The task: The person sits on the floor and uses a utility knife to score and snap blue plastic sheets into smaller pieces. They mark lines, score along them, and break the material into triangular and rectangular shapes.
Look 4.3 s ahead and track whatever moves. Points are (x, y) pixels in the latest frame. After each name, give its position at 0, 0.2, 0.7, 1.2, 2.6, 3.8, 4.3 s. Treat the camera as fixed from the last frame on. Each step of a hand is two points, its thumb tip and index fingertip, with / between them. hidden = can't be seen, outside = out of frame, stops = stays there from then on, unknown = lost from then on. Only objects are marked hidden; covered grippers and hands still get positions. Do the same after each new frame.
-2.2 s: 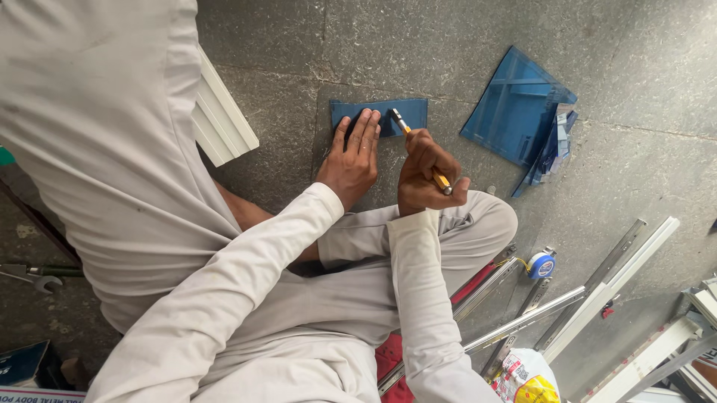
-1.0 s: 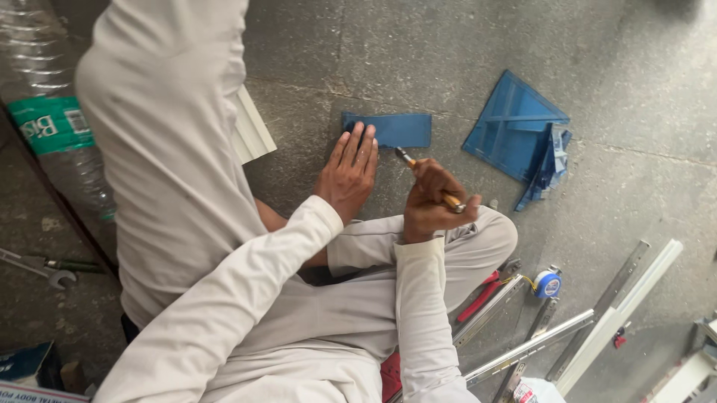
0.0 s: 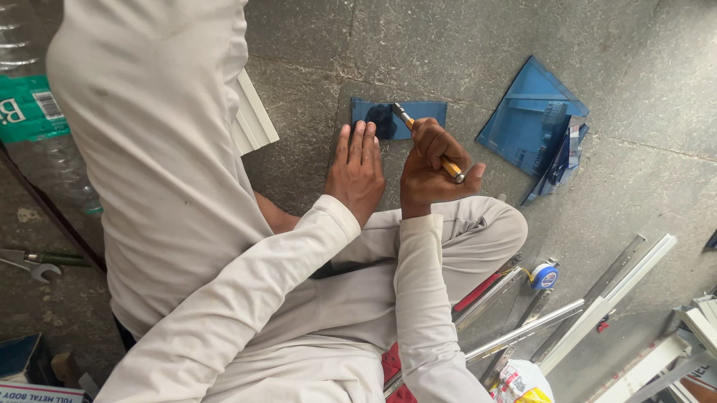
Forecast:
yellow-handled glass cutter: (432, 147) (429, 156) (416, 161) (411, 176) (403, 139) (395, 146) (392, 161)
left hand: (372, 168)/(373, 135) (374, 174)/(376, 139) (372, 179)/(371, 143) (369, 172)/(365, 138) (358, 155)/(361, 122) (347, 150)/(354, 117) (343, 148)/(354, 116)
right hand: (485, 166)/(439, 167) (476, 180)/(435, 174) (455, 188)/(424, 181) (454, 203)/(417, 194) (457, 160)/(414, 160) (441, 170)/(401, 166) (429, 184)/(400, 181)

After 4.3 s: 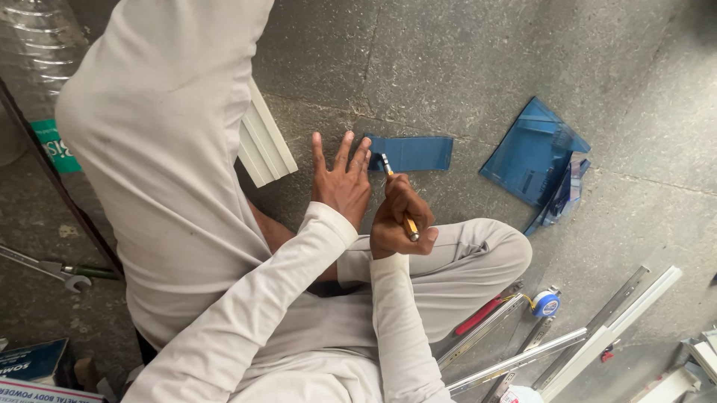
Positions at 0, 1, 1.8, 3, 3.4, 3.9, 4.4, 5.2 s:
yellow-handled glass cutter: (400, 199) (430, 240) (428, 144) (455, 177) (456, 161) (474, 164) (451, 162) (449, 160)
blue rectangular glass strip: (408, 153) (408, 153) (390, 137) (363, 97) (381, 99) (395, 119) (398, 124) (397, 125)
left hand: (355, 182)/(366, 152) (335, 158)/(349, 127) (329, 130)/(324, 111) (314, 109)/(309, 95) (323, 111)/(320, 96) (336, 119)/(337, 105) (343, 123)/(344, 109) (344, 124)/(344, 110)
right hand: (434, 224)/(407, 217) (437, 259)/(416, 232) (431, 152)/(437, 135) (437, 181)/(445, 179) (443, 179)/(461, 175) (482, 194)/(488, 186) (492, 189)/(469, 176) (495, 186)/(472, 174)

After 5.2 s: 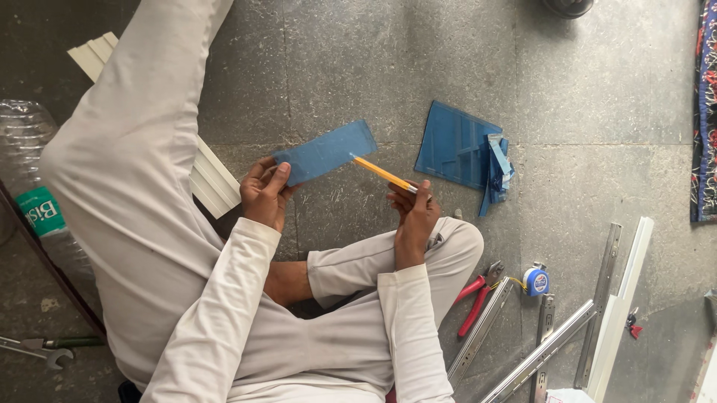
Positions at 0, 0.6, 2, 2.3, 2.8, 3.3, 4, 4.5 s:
yellow-handled glass cutter: (387, 176) (413, 171) (393, 175) (391, 175) (382, 178) (382, 177) (373, 185) (370, 186)
blue rectangular glass strip: (325, 152) (328, 148) (329, 154) (319, 160) (321, 161) (316, 163) (315, 164) (305, 168)
left hand: (284, 166)/(282, 157) (285, 165)/(285, 158) (290, 169)/(289, 166) stops
right hand: (431, 184)/(410, 182) (449, 192)/(430, 186) (429, 187)/(417, 188) (428, 187)/(413, 187) (421, 184)/(404, 185) (422, 185)/(406, 187) (411, 183)/(394, 189) (410, 184)/(393, 190)

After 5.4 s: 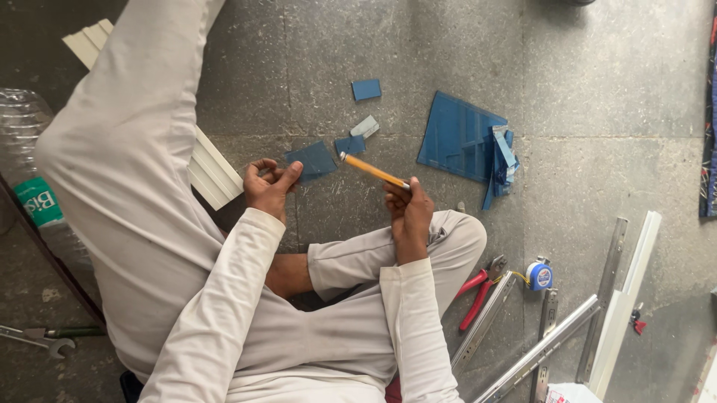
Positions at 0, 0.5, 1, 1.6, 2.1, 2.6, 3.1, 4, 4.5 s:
yellow-handled glass cutter: (378, 172) (377, 171) (378, 169) (337, 177) (319, 226) stops
blue rectangular glass strip: (310, 162) (305, 166) (300, 164) (267, 149) (282, 154) (297, 154) (307, 154) stops
bunch of small cut glass pieces: (356, 137) (356, 137) (356, 137) (356, 137) (356, 137) (356, 137) (354, 140) (366, 142) (372, 135)
left hand: (296, 166)/(275, 161) (300, 165)/(279, 159) (299, 165)/(276, 157) (263, 143)/(264, 134) (276, 155)/(278, 148) (295, 156)/(294, 149) (305, 156)/(305, 149) stops
right hand: (415, 178)/(400, 180) (418, 179)/(403, 181) (421, 179)/(404, 180) (349, 187)/(350, 183) (355, 196)/(358, 196) (345, 149)/(366, 134) (366, 156)/(369, 121) (377, 158)/(376, 141) (389, 146)/(383, 121)

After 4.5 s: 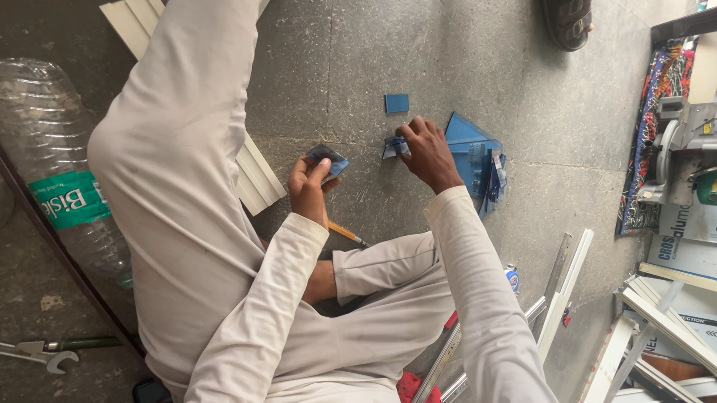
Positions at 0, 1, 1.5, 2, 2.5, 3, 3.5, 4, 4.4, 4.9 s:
blue rectangular glass strip: (327, 161) (327, 167) (325, 168) (344, 185) (339, 191) (329, 194) (408, 171) hidden hidden hidden
bunch of small cut glass pieces: (395, 147) (398, 112) (400, 128) (366, 186) (349, 193) (339, 190) (415, 171) (488, 170) hidden hidden
left hand: (325, 162)/(326, 156) (324, 165)/(325, 160) (319, 163)/(324, 161) (334, 182)/(337, 176) (325, 190)/(330, 182) (317, 185)/(318, 177) (308, 174)/(313, 164) (320, 187)/(311, 200) (457, 303)/(445, 297) outside
right hand: (400, 155)/(399, 132) (404, 122)/(399, 95) (399, 138)/(408, 125) (364, 201)/(368, 179) (353, 199)/(350, 188) (347, 199)/(343, 188) (415, 169)/(409, 169) (494, 198)/(487, 202) (426, 166)/(431, 162) (386, 161)/(423, 160)

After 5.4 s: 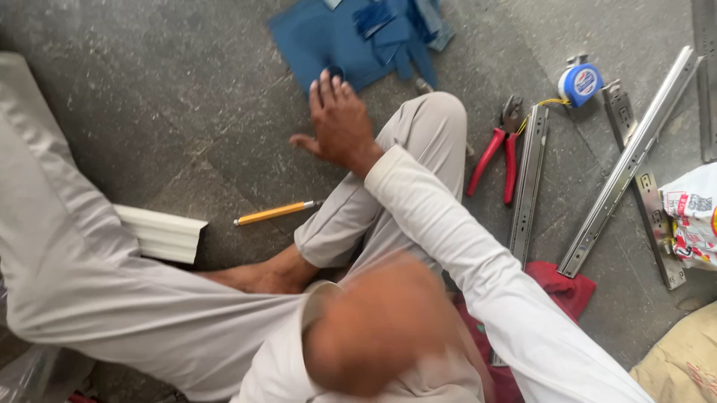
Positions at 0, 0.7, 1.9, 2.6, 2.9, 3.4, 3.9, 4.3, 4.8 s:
pile of blue glass offcuts: (401, 28) outside (406, 7) (427, 14) outside outside stops
left hand: (401, 318)/(422, 311) (327, 139)/(338, 106) (302, 140)/(315, 102) (307, 147)/(308, 104) (314, 151)/(313, 103) (324, 145)/(317, 107) (323, 153)/(317, 109) (323, 146)/(317, 108) (327, 140)/(317, 104)
right hand: (290, 141)/(317, 82) (368, 74)/(342, 26) (382, 94)/(363, 30) (426, 64)/(407, 14) (415, 73)/(383, 40) (401, 76)/(380, 28) (401, 53)/outside outside outside

